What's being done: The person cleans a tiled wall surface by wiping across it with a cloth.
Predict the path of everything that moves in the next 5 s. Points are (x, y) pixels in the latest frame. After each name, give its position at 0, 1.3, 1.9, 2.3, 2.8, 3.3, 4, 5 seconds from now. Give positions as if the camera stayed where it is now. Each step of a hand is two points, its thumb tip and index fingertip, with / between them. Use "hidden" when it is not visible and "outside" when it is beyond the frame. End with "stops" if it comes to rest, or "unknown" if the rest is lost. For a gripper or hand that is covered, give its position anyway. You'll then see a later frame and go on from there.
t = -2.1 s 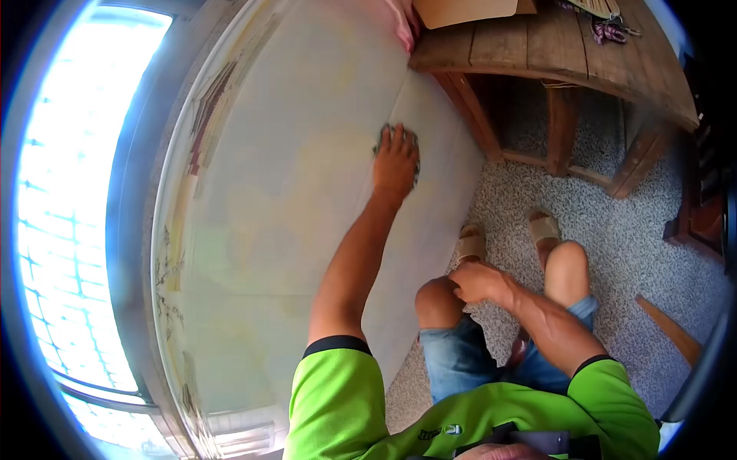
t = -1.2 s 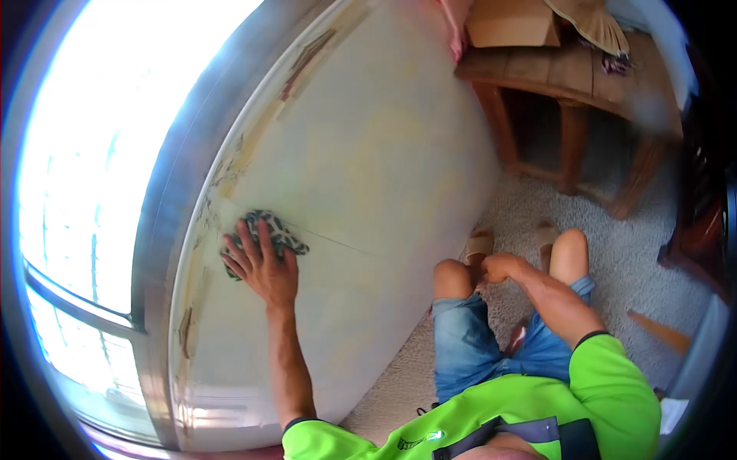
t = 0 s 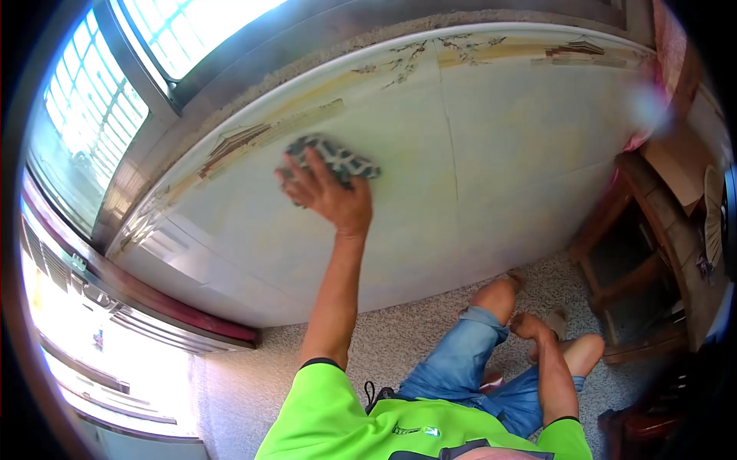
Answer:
green and white patterned cloth: (330, 162) (442, 245) (461, 244) (469, 255) (544, 266) (543, 219) hidden (564, 272)
left hand: (346, 166)/(305, 145) (425, 230)/(435, 223) (456, 225)/(461, 225) (463, 238)/(472, 237) (534, 291)/(547, 264) (482, 289)/(486, 272) (565, 374)/(657, 407) (671, 340)/(649, 408)
right hand: (509, 325)/(511, 322) (508, 323)/(508, 322) (507, 318)/(507, 312) (510, 310)/(509, 301) (549, 271)/(546, 255) (548, 216)/(551, 211) (567, 262)/(566, 255) (570, 272)/(573, 266)

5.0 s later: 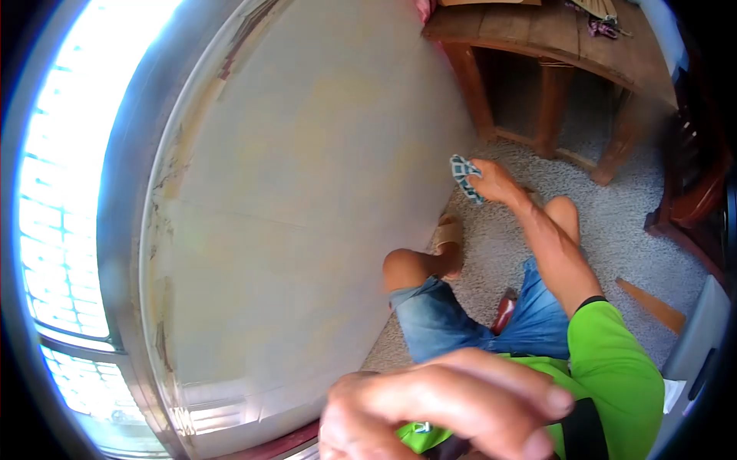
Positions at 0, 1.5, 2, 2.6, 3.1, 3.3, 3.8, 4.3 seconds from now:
left hand: (335, 425)/(527, 440) outside/(433, 412) (520, 390)/(489, 367) (485, 421)/(434, 422) (505, 391)/(503, 403) (485, 392)/(487, 407) (363, 214)/(378, 206) (398, 449)/(416, 442)

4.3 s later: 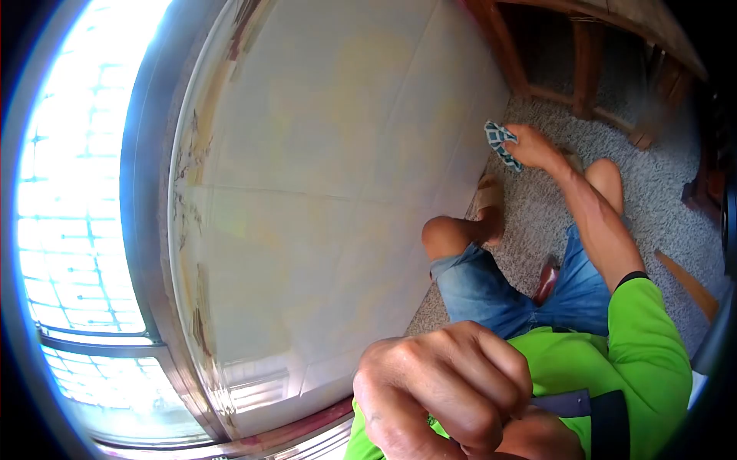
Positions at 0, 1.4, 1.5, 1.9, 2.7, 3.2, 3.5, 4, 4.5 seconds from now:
green and white patterned cloth: (501, 144) (452, 94) (417, 74) (296, 146) (275, 78) (413, 68) (340, 157) (277, 122) (257, 196)
left hand: (422, 459)/(445, 445) (446, 237)/(448, 222) (444, 237)/(446, 222) (437, 243)/(438, 230) (429, 246)/(431, 233) (434, 241)/(435, 229) (434, 242)/(434, 230) stops
right hand: (503, 140)/(501, 130) (453, 94)/(452, 80) (414, 82)/(419, 64) (309, 180)/(279, 148) (282, 107)/(258, 68) (400, 73)/(415, 50) (338, 179)/(331, 139) (284, 140)/(260, 104) (274, 217)/(237, 195)

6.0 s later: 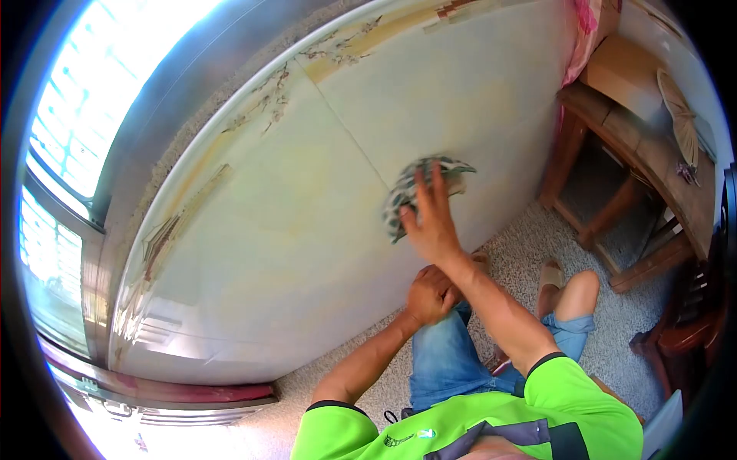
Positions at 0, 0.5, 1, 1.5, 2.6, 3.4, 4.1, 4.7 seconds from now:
green and white patterned cloth: (420, 192) (466, 84) (401, 172) (511, 105) (338, 172) (457, 71) (364, 196) (471, 42)
left hand: (452, 288)/(456, 276) (452, 286)/(456, 277) (454, 289)/(458, 278) (454, 285)/(456, 276) (362, 188)/(315, 161) (455, 112)/(484, 82) (368, 233)/(386, 202) (469, 90)/(500, 55)
right hand: (405, 206)/(418, 167) (444, 95)/(461, 53) (385, 195)/(390, 147) (502, 98)/(521, 81) (521, 236)/(520, 205) (526, 262)/(529, 247) (525, 268)/(527, 258) (523, 265)/(525, 256)

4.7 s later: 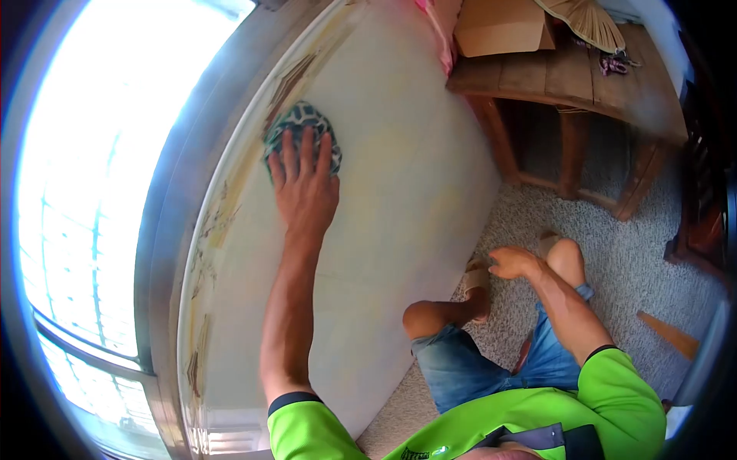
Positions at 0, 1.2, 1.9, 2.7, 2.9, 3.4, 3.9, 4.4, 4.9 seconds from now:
green and white patterned cloth: (302, 138) (437, 93) (269, 269) (210, 237) (232, 173) (325, 36) (316, 46) (206, 270) (216, 430)
left hand: (328, 174)/(327, 132) (447, 112)/(449, 97) (300, 293)/(286, 263) (253, 250)/(225, 223) (274, 200)/(252, 162) (348, 60)/(347, 31) (338, 67)/(340, 41) (244, 290)/(217, 264) (218, 416)/(207, 427)
right hand: (490, 267)/(493, 256) (489, 256)/(490, 250) (491, 270)/(495, 261) (500, 271)/(500, 260) (493, 269)/(496, 259) (490, 265)/(492, 254) (492, 265)/(493, 254) (503, 271)/(505, 261) (510, 269)/(513, 267)

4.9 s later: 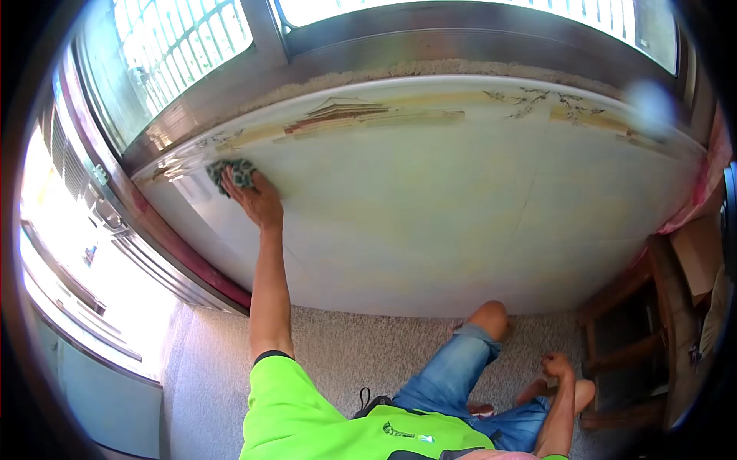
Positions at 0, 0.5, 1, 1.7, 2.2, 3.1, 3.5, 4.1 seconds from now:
green and white patterned cloth: (233, 176) (337, 240) (498, 160) (466, 230) (486, 153) (678, 181) (628, 244) (602, 239)
left hand: (258, 170)/(229, 163) (357, 233)/(333, 232) (517, 189)/(522, 157) (455, 255)/(480, 236) (500, 186)/(509, 154) (666, 199)/(680, 195) (616, 256)/(624, 253) (586, 256)/(601, 253)
right hand: (543, 357)/(542, 359) (543, 357)/(545, 355) (547, 353)/(549, 349) (545, 355)/(547, 351) (543, 353)/(547, 348) (552, 343)/(553, 339) (560, 340)/(559, 335) (549, 344)/(548, 342)

